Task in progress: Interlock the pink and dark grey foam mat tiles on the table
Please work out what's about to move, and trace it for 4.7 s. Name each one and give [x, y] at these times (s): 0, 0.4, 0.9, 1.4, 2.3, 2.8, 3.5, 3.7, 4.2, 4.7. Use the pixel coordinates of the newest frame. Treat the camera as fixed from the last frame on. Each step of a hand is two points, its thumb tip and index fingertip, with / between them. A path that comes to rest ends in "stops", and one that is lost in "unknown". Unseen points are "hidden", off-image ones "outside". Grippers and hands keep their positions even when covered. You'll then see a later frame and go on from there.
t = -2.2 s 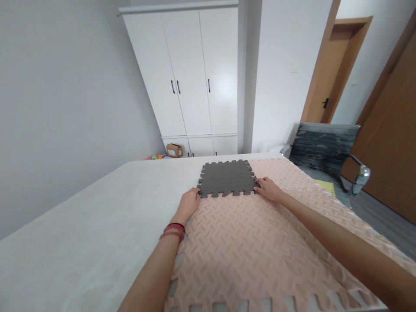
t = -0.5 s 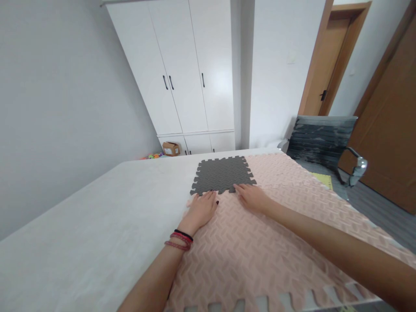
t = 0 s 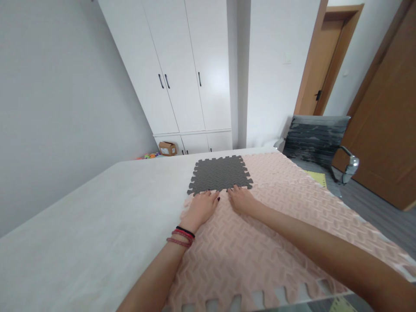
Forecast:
left hand: [217, 199]/[220, 194] [211, 199]/[213, 194] [206, 199]/[209, 195] [204, 198]/[208, 194] [202, 197]/[208, 193] [203, 196]/[209, 193] [203, 199]/[209, 196] [202, 201]/[208, 198] [202, 200]/[207, 198] [197, 197]/[197, 202]
right hand: [230, 197]/[230, 192] [229, 200]/[228, 192] [247, 177]/[242, 170] [246, 174]/[244, 173] [243, 158]/[240, 155] [241, 158]/[239, 157] [248, 173]/[243, 172] [252, 188]/[245, 187] [254, 195]/[248, 190] [254, 196]/[248, 190]

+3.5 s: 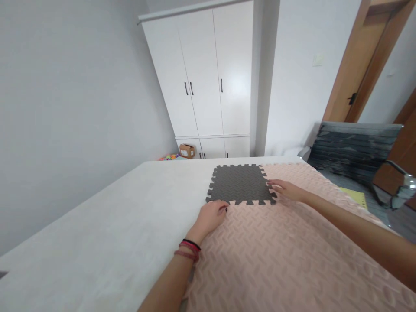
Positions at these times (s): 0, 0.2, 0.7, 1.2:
left hand: [224, 211]/[230, 207] [223, 213]/[229, 209] [223, 212]/[228, 210] [217, 207]/[217, 212]
right hand: [273, 186]/[266, 184] [279, 205]/[269, 202] [280, 213]/[272, 205] [281, 214]/[273, 206]

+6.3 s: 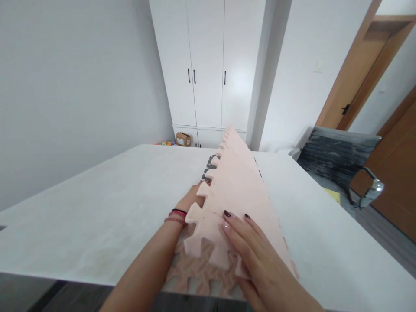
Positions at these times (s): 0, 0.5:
pink foam mat tile: [237, 212] [279, 210]
pink foam mat tile: [235, 152] [252, 149]
right hand: [245, 267]/[228, 227] [292, 278]/[307, 237]

